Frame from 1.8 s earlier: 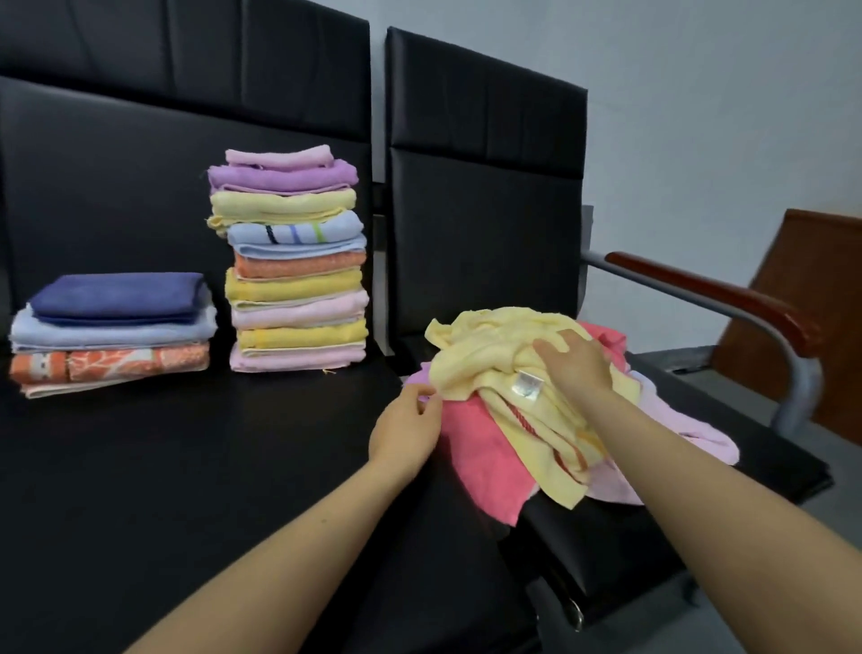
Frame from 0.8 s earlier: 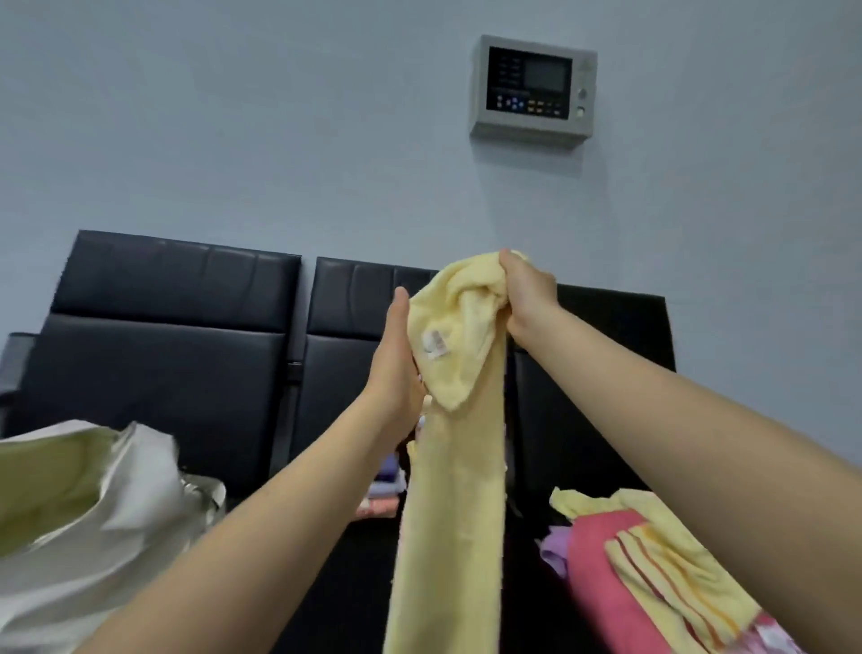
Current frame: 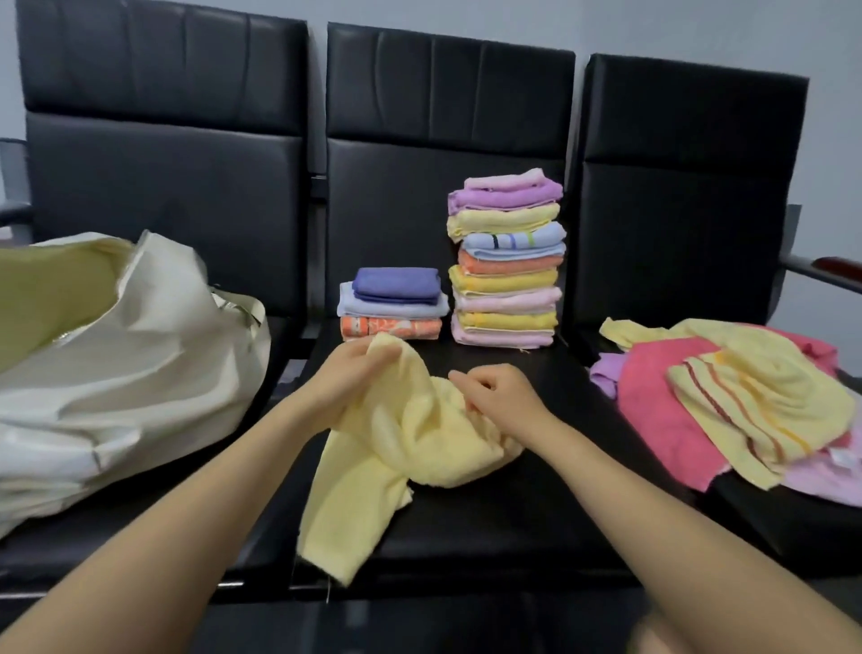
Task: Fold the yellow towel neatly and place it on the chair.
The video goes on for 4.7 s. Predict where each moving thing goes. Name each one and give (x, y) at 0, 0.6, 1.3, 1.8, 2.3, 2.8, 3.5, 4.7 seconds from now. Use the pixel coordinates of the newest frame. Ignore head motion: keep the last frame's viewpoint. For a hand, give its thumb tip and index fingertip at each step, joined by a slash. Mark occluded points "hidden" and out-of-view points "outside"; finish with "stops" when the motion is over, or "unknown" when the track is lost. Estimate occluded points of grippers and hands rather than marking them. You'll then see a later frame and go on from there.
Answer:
plain yellow towel: (397, 438) (390, 430) (388, 406) (416, 379) (418, 416) (418, 417) (410, 402) (400, 411)
left hand: (401, 344)/(410, 351) (397, 325)/(405, 329) (314, 283)/(335, 296) (336, 249)/(340, 250) (360, 336)/(356, 347) (424, 386)/(410, 402) (386, 312)/(388, 314) (315, 329)/(337, 336)
right hand: (450, 376)/(474, 410) (413, 373)/(412, 394) (462, 401)/(469, 399) (525, 262)/(517, 256) (517, 361)/(534, 397) (495, 376)/(490, 381) (523, 331)/(516, 321) (509, 364)/(495, 363)

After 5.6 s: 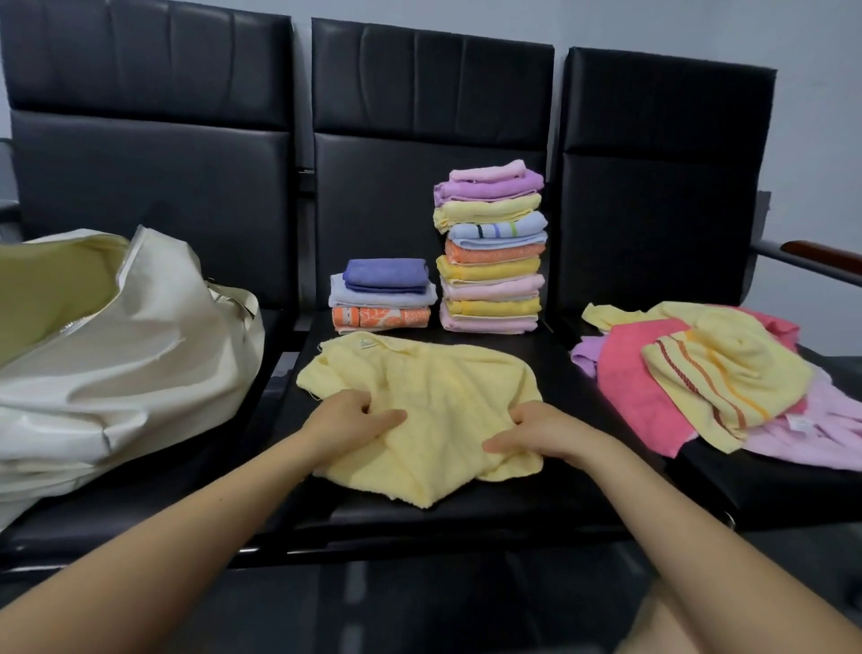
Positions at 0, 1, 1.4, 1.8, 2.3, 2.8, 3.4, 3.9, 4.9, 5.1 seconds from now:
plain yellow towel: (428, 415) (453, 414) (444, 422) (438, 404) (428, 416) (422, 405) (422, 396) (432, 403) (436, 418) (435, 418)
left hand: (401, 408)/(374, 428) (373, 363)/(367, 350) (393, 408)/(360, 425) (349, 328)/(357, 330) (373, 393)/(368, 363) (388, 469)/(381, 460) (391, 376)/(363, 396) (392, 366)/(378, 385) (388, 396)/(363, 401) (384, 391)/(362, 394)
right hand: (481, 443)/(499, 435) (522, 339)/(510, 337) (497, 434)/(518, 433) (522, 367)/(513, 368) (511, 386)/(531, 360) (421, 461)/(426, 463) (451, 398)/(479, 412) (427, 356)/(426, 329) (470, 327)/(478, 322) (480, 322)/(483, 314)

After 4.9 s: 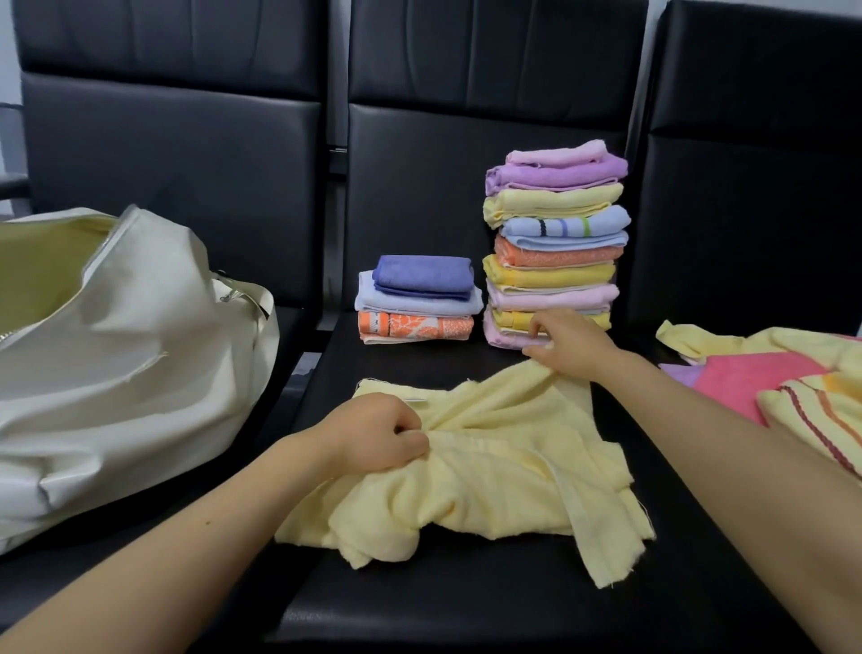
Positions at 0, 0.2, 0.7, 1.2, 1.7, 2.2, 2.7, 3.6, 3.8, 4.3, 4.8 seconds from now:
plain yellow towel: (478, 465) (476, 465) (448, 446) (465, 443) (459, 455) (459, 455) (457, 456) (545, 280) (545, 322) (492, 503) (462, 489)
left hand: (420, 437)/(387, 445) (415, 429)/(387, 436) (389, 343)/(387, 376) (372, 365)/(367, 380) (388, 395)/(383, 409) (394, 391)/(395, 384) (360, 404)/(352, 417) outside outside (352, 301)/(364, 311) (352, 338)/(354, 330)
right hand: (524, 347)/(534, 341) (537, 342)/(541, 331) (524, 404)/(509, 403) (596, 375)/(588, 391) (554, 378)/(564, 382) (569, 378)/(574, 399) (581, 399)/(572, 403) outside outside (636, 327)/(633, 325) (558, 356)/(562, 335)

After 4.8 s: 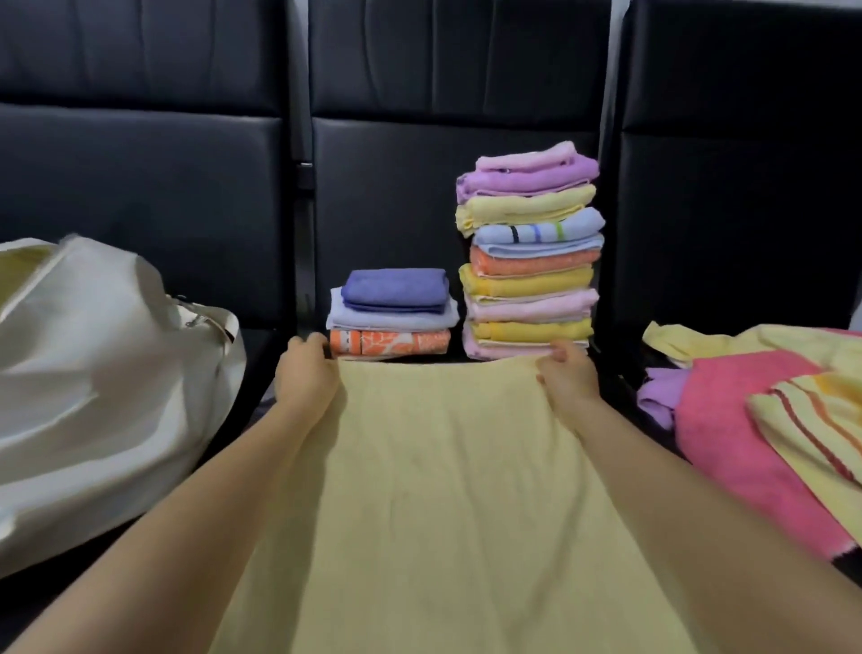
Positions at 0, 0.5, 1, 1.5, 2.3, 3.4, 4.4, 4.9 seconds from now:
plain yellow towel: (444, 512) (448, 517) (447, 521) (448, 493) (439, 483) (456, 501) (459, 462) (418, 468)
left hand: (322, 358)/(324, 349) (379, 425)/(389, 403) outside (403, 640)/(427, 573) (418, 587)/(360, 592) (288, 433)/(285, 451) (395, 425)/(389, 392) (389, 447)/(385, 392)
right hand: (539, 366)/(543, 343) (516, 424)/(495, 413) outside (475, 632)/(466, 599) (505, 601)/(494, 567) (630, 449)/(618, 474) (566, 440)/(610, 457) (490, 400)/(498, 371)

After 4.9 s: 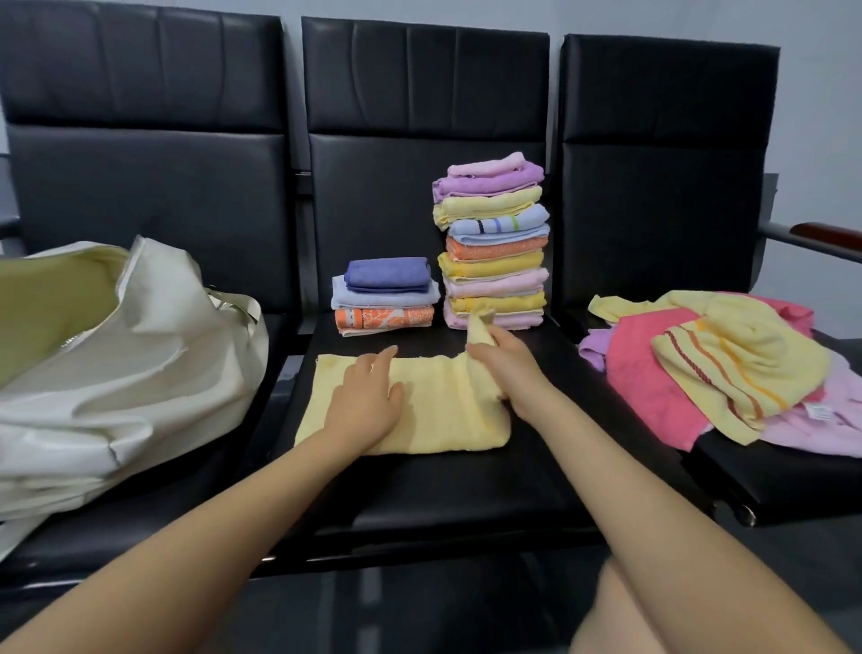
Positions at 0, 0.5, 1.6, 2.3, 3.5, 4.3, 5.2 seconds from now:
plain yellow towel: (418, 402) (404, 399) (355, 400) (378, 379) (385, 262) stops
yellow towel with red and orange stripes: (738, 357) (738, 357) (738, 357) (738, 357) (738, 357) (727, 351) (803, 184)
left hand: (397, 382)/(391, 346) (410, 385)/(404, 361) (339, 369)/(338, 380) (354, 349)/(356, 369) (350, 273)/(340, 279) (573, 350)/(581, 353) (619, 291)/(638, 298)
right hand: (467, 343)/(473, 326) (460, 372)/(485, 362) (372, 397)/(392, 378) (380, 364)/(380, 346) (421, 254)/(435, 246) (756, 320)/(773, 314) outside/(821, 62)

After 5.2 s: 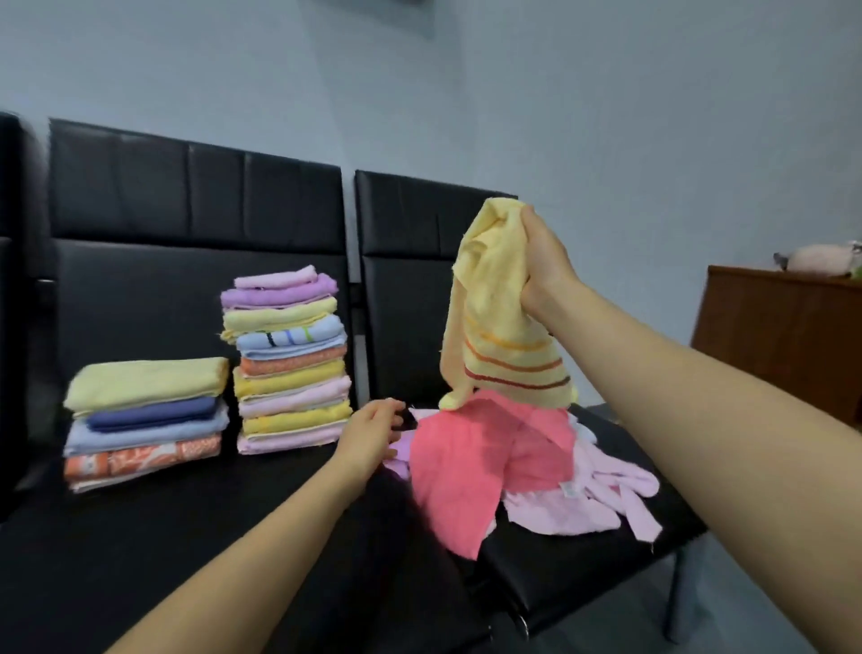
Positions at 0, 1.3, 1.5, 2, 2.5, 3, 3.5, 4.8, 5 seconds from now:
yellow towel with red and orange stripes: (501, 313) (300, 494) (268, 502) (222, 580) (229, 523) (242, 506) (237, 543) (248, 529) (261, 498)
left hand: (391, 406)/(409, 411) outside outside (21, 579)/(7, 614) (46, 533)/(67, 525) (1, 492)/(33, 494) (40, 564)/(48, 580) (5, 546)/(43, 548) outside/(14, 483)
right hand: (507, 207)/(493, 226) (254, 429)/(244, 448) (260, 421)/(240, 462) (144, 597)/(176, 581) (239, 495)/(258, 489) (281, 458)/(288, 495) (228, 570)/(236, 582) (235, 510)/(218, 514) (267, 505)/(269, 487)

